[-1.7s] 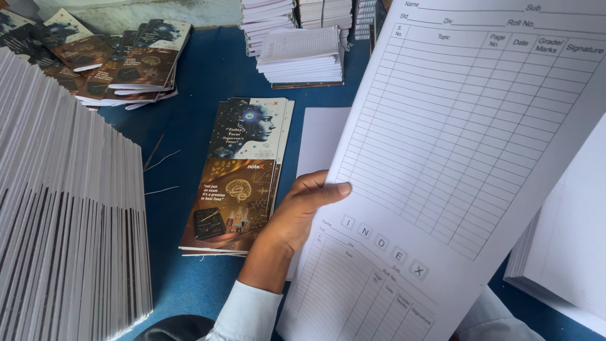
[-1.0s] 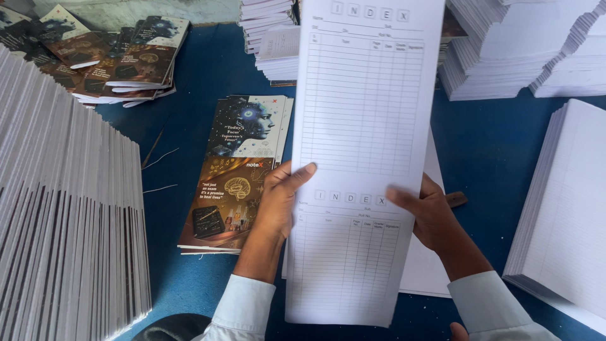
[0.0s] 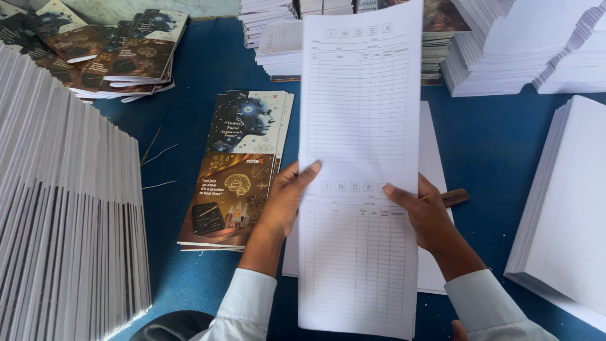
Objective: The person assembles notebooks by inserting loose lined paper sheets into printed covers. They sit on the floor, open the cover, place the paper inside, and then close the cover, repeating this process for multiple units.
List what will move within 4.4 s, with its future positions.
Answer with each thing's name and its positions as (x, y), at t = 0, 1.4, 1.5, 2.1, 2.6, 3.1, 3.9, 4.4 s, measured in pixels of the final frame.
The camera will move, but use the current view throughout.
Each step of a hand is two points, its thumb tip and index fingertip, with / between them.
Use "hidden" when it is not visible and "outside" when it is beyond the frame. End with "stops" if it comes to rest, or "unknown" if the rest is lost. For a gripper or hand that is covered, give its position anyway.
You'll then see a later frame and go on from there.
folded lined paper bundle with index page: (359, 175) (377, 193) (378, 193) (377, 196) (377, 201) (384, 210) (398, 211) (385, 208)
printed brown and blue notebook cover: (238, 162) (238, 161) (239, 161) (255, 159) (290, 159) (341, 168) (349, 185) (345, 186)
left hand: (318, 165)/(325, 166) (269, 222)/(251, 207) (267, 215)/(255, 214) (278, 181)/(276, 182) (321, 194)/(323, 182) (357, 222)/(365, 215) (346, 219)/(325, 200) (331, 205)/(330, 202)
right hand: (386, 189)/(384, 178) (397, 190)/(398, 181) (397, 190)/(399, 181) (399, 192)/(400, 183) (396, 196)/(398, 186) (402, 201)/(403, 192) (401, 204)/(400, 195) (397, 203)/(398, 192)

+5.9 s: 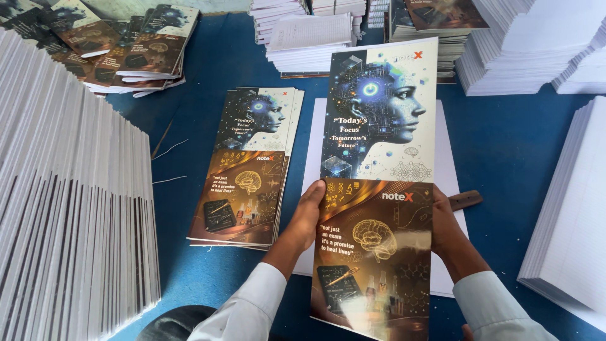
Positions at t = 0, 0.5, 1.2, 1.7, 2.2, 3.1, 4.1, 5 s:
printed brown and blue notebook cover: (377, 189) (378, 188) (375, 189) (374, 186) (377, 187) (374, 193) (375, 194) (328, 184)
left hand: (322, 182)/(332, 182) (319, 182)/(332, 183) (316, 183)/(331, 183) (316, 181)/(332, 184) (318, 182)/(334, 184) (332, 191)/(338, 192) (332, 187)/(339, 187) (287, 155)/(293, 140)
right hand: (407, 199)/(405, 188) (408, 200)/(404, 190) (408, 201)/(404, 190) (408, 200)/(403, 190) (409, 200)/(404, 190) (415, 185)/(401, 184) (411, 184)/(411, 169) (405, 186)/(387, 166)

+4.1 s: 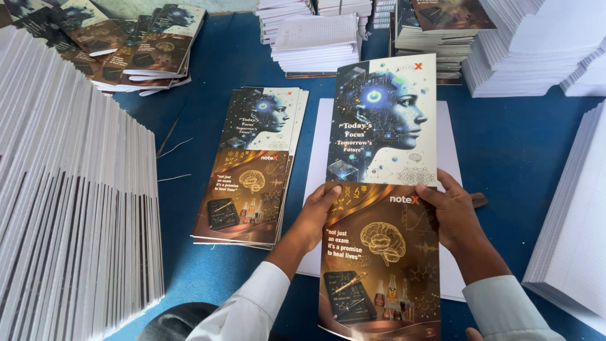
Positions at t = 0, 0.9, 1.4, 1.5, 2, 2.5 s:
printed brown and blue notebook cover: (382, 194) (337, 183) (185, 149) (127, 118) outside outside
left hand: (338, 186)/(345, 187) (297, 153)/(303, 138) (103, 77)/(113, 68) (9, 52)/(35, 43) outside outside
right hand: (419, 185)/(419, 169) (415, 186)/(396, 166) (388, 215)/(388, 202) (384, 218)/(388, 204) (374, 236)/(392, 218) (377, 245)/(395, 222)

